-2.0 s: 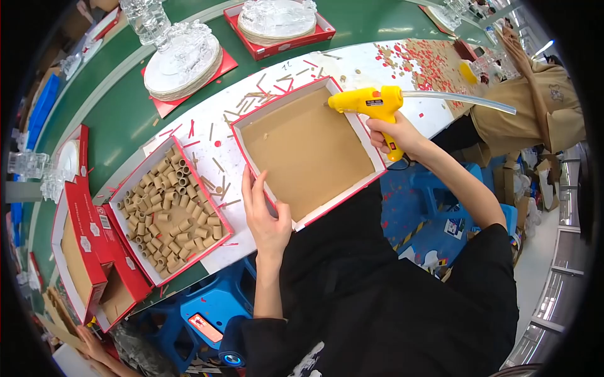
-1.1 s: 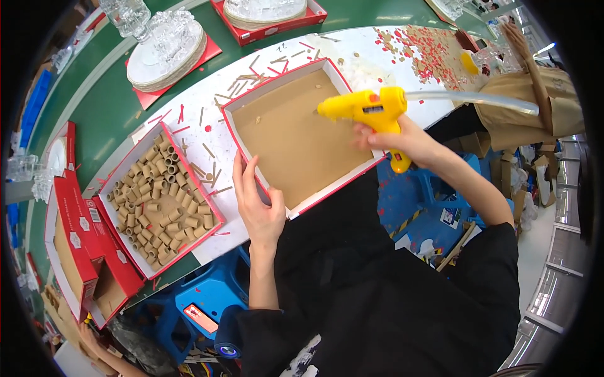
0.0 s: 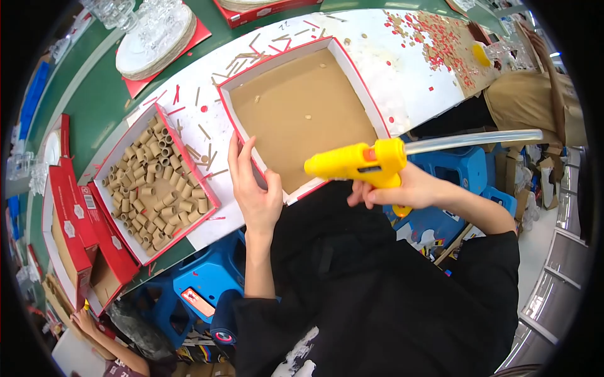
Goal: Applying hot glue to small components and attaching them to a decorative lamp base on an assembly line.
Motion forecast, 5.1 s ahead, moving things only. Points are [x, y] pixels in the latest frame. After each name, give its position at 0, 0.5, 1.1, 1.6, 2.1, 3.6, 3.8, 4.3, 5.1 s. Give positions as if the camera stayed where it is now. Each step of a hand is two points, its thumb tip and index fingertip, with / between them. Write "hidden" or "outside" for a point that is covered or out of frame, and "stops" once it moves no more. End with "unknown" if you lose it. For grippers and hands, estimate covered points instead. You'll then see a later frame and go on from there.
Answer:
yellow hot glue gun: [368, 164] [358, 167] [395, 152] [420, 141] [420, 144] [416, 62] [423, 68] [419, 66] [420, 62]
red square cardboard tray: [303, 118] [303, 119] [301, 120] [306, 115] [308, 116] [320, 129] stops
clear decorative lamp on round base: [144, 26] [144, 26] [144, 26] [144, 26] [144, 26] [64, 71] [64, 80] [366, 74] [309, 72]
right hand: [370, 201]/[362, 192] [357, 197]/[357, 191] [395, 186]/[383, 170] [412, 167]/[416, 168] [411, 170]/[416, 171] [420, 71]/[414, 79] [426, 79]/[421, 87] [421, 75]/[415, 82] [424, 74]/[421, 82]

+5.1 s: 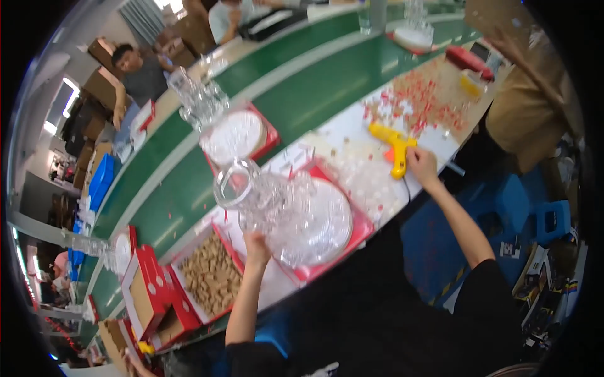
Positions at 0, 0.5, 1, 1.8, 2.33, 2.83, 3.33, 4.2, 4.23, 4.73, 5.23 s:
red square cardboard tray: [321, 226] [321, 226] [321, 226] [321, 226] [303, 229] [309, 228] [293, 232] stops
clear decorative lamp on round base: [285, 209] [288, 208] [288, 206] [284, 218] [296, 226] [296, 226] [319, 232] [317, 232] [311, 230] [252, 207] [252, 207]
left hand: [256, 229]/[260, 217] [288, 218]/[284, 201] [287, 219]/[287, 199] [264, 222]/[260, 212] [297, 281]/[295, 270] [303, 278]/[306, 269] [266, 283]/[270, 265] [248, 296]/[291, 267] [244, 299]/[284, 272] [221, 266]/[216, 258] [289, 275]/[280, 265]
right hand: [408, 149]/[410, 157] [307, 180]/[306, 178] [295, 200]/[288, 191] [343, 219]/[343, 212] [353, 240]/[351, 236] [329, 197]/[329, 168] [309, 251]/[306, 190] [339, 191]/[343, 98] [322, 184]/[326, 102] [270, 179]/[263, 147] [402, 153]/[411, 160]

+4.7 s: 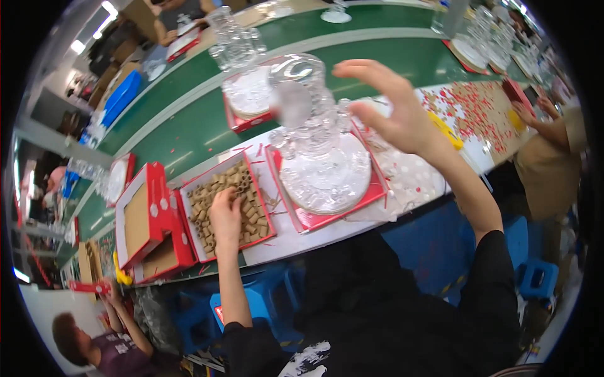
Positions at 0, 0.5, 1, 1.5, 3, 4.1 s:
yellow hot glue gun: [445, 130] [450, 138] [461, 179] [406, 230] [407, 234] [427, 155]
small cardboard tube: hidden [315, 221] [313, 217] [320, 222] [320, 227] [413, 207]
left hand: [236, 198]/[232, 189] [318, 223]/[312, 210] [313, 221]/[310, 203] [319, 225]/[318, 213] [321, 232]/[315, 216] [397, 214]/[403, 195]
right hand: [352, 108]/[354, 75] [446, 145]/[450, 156] [442, 218]/[437, 188] [411, 252]/[405, 251] [412, 254]/[406, 253] [418, 208]/[412, 203]

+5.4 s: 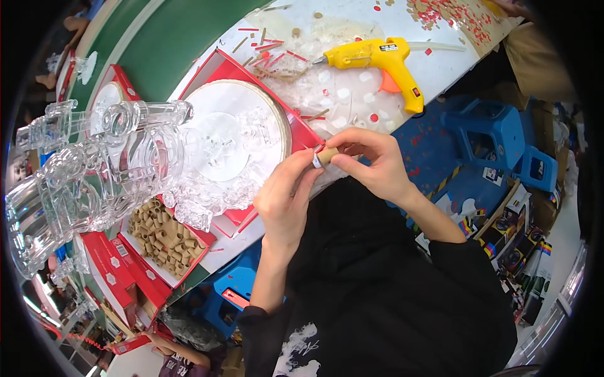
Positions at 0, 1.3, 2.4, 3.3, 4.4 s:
yellow hot glue gun: [379, 58] [379, 58] [407, 156] [398, 157] [402, 163]
small cardboard tube: [327, 156] [317, 156] [300, 176] stops
left hand: [316, 168]/[309, 154] [302, 169]/[299, 157] [293, 183]/[284, 176] stops
right hand: [336, 160]/[329, 145] [394, 86]/[403, 65] [416, 193]/[395, 159] [409, 192]/[387, 160] [411, 197]/[391, 165]

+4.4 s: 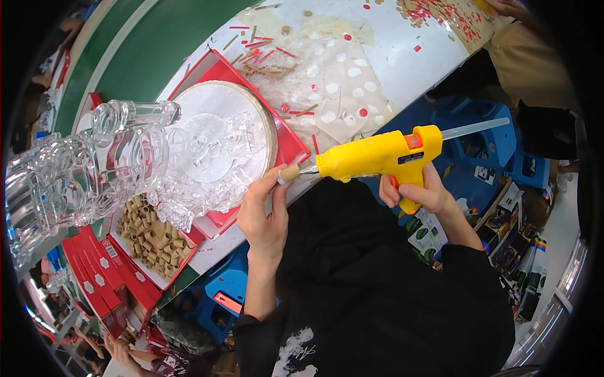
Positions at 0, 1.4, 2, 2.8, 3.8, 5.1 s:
yellow hot glue gun: [393, 156] [399, 100] [383, 70] [381, 69] [377, 49] [371, 46]
red square cardboard tray: [229, 145] [229, 145] [229, 145] [229, 145] [233, 134] [127, 88]
clear decorative lamp on round base: [151, 162] [151, 162] [151, 162] [151, 162] [151, 162] [89, 82]
small cardboard tube: [290, 172] [291, 155] [292, 156] [295, 154] hidden hidden
left hand: [284, 182]/[275, 173] [283, 172]/[277, 162] [276, 173]/[274, 164] [276, 179]/[282, 163] [314, 153]/[312, 153] unknown
right hand: [402, 191]/[381, 159] [395, 134]/[387, 109] [382, 100]/[374, 87] [379, 99]/[373, 88] [374, 74]/[367, 61] [373, 73]/[367, 57]

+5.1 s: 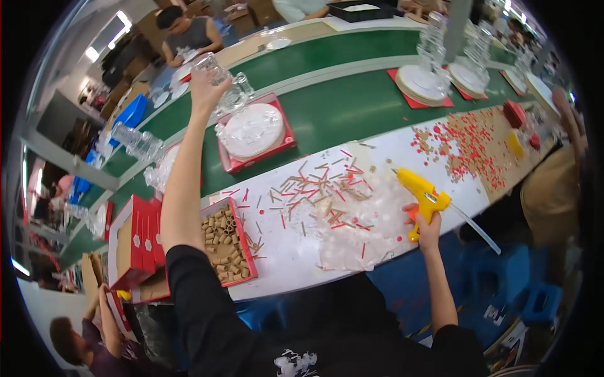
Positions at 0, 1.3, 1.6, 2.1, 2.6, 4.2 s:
yellow hot glue gun: [426, 195] [437, 191] [433, 197] [432, 203] [348, 223] [383, 211]
clear decorative lamp on round base: [239, 108] [216, 157] stops
red square cardboard tray: [130, 242] [231, 201] [345, 222] [343, 206] [342, 238] [337, 239]
left hand: [242, 75]/[219, 54] [152, 247]/[157, 243] [303, 198]/[315, 194] [299, 224]/[306, 202] [299, 246]/[287, 222] [298, 246]/[288, 224]
right hand: [420, 215]/[420, 202] [429, 201]/[426, 190] [427, 207]/[424, 196] [420, 220]/[422, 203] [342, 246]/[343, 241] [374, 237]/[373, 230]

